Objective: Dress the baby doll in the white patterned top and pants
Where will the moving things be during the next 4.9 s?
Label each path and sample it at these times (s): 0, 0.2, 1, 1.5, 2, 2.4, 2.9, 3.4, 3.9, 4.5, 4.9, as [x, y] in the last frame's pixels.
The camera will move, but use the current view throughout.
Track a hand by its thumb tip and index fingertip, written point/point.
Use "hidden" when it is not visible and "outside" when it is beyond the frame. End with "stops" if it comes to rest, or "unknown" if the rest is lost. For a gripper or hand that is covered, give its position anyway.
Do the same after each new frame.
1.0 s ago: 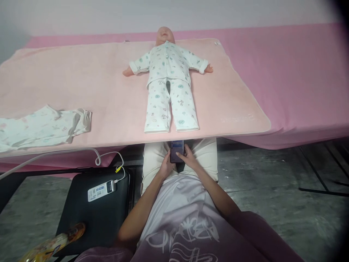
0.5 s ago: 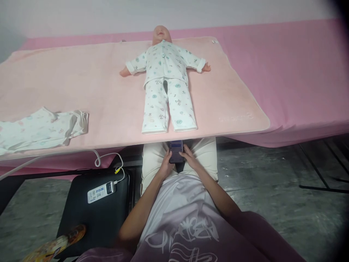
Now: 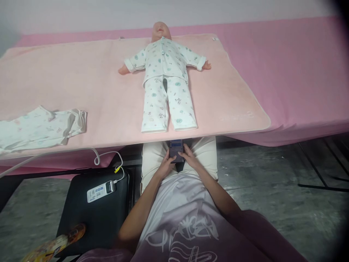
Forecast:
left hand: [176, 155]/[173, 145] [172, 152]/[174, 145] [172, 150]/[174, 145] [170, 152]/[174, 145] [171, 149]/[174, 146] [173, 151]/[175, 145] [170, 150]/[174, 145] [171, 150]/[174, 145] [177, 156]/[174, 144] [171, 150]/[175, 146] [170, 151]/[174, 146]
right hand: [178, 152]/[178, 146] [178, 152]/[177, 146] [179, 152]/[177, 147] [175, 155]/[177, 146] [172, 160]/[177, 146] [178, 153]/[178, 146] [178, 152]/[177, 146] [177, 154]/[177, 146] [178, 152]/[178, 146] [171, 160]/[177, 145] [176, 157]/[177, 146]

